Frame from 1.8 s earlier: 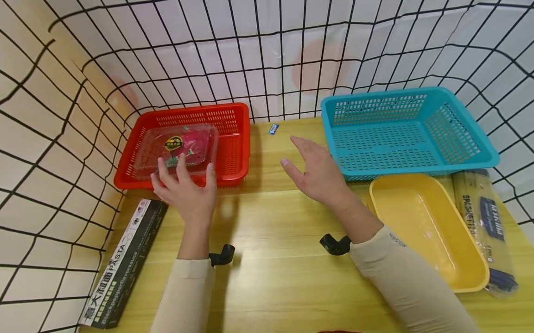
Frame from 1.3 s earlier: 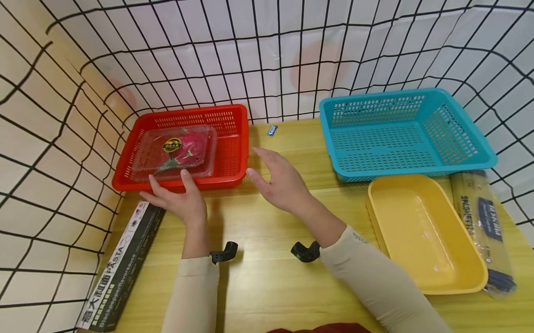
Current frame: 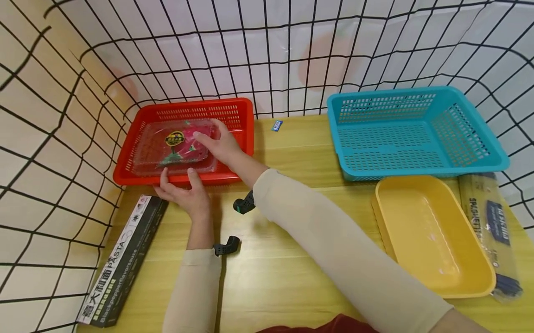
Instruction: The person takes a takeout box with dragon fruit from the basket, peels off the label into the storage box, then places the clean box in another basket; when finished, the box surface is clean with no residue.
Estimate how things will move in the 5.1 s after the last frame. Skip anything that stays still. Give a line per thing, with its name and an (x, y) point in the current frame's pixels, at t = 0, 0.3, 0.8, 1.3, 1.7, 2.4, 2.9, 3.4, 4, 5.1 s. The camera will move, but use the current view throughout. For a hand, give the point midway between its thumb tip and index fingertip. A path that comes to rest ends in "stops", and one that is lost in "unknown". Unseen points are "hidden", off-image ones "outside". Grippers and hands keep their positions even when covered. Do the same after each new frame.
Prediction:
clear takeout box with dragon fruit: (176, 145) (176, 145) (176, 146) (176, 146) (177, 146) (178, 146) (182, 126) (206, 111) (250, 148) (299, 208)
round black and yellow label: (174, 139) (174, 139) (175, 138) (175, 138) (175, 138) (176, 140) (178, 115) (199, 101) (252, 137) (301, 201)
right hand: (206, 127) (204, 127) (205, 132) (209, 135) (208, 141) (210, 139) (217, 112) (250, 97) (307, 140) (350, 204)

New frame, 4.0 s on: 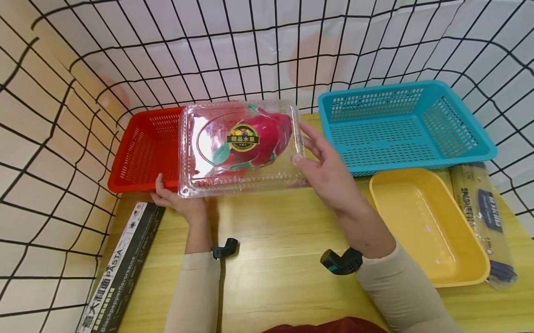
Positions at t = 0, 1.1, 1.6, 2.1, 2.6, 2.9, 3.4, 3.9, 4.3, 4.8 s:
clear takeout box with dragon fruit: (241, 148) (293, 206) stops
round black and yellow label: (243, 138) (296, 199) (297, 201) (294, 198) stops
left hand: (176, 172) (178, 173) (177, 173) (168, 174) (161, 166) (206, 162) (269, 182) (285, 193) stops
right hand: (298, 138) (344, 200) (344, 202) (343, 201) (352, 185) (336, 174) (305, 179) (294, 188) (294, 192) (293, 195)

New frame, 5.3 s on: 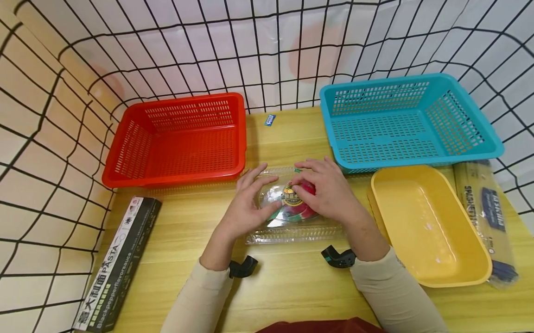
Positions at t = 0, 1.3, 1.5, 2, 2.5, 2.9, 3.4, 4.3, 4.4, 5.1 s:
round black and yellow label: (292, 195) (295, 195) (297, 194) (300, 186) (356, 174) (395, 186) (397, 210) stops
right hand: (297, 188) (302, 187) (303, 185) (312, 177) (372, 173) (406, 186) (419, 201) (421, 167) (417, 167) (410, 165)

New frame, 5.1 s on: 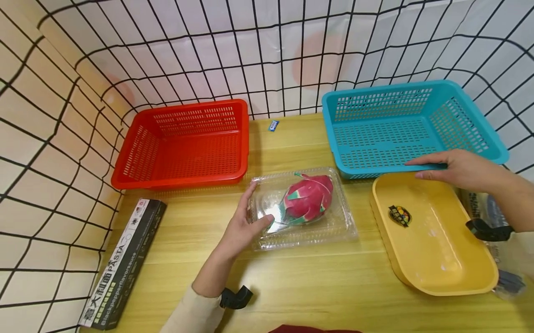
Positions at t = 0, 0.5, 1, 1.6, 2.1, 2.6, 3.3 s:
clear takeout box with dragon fruit: (302, 208) (302, 210) (299, 213) (305, 195) (338, 148) (374, 127) (403, 123)
left hand: (268, 197) (268, 197) (267, 199) (258, 183) (296, 141) (342, 111) (378, 104)

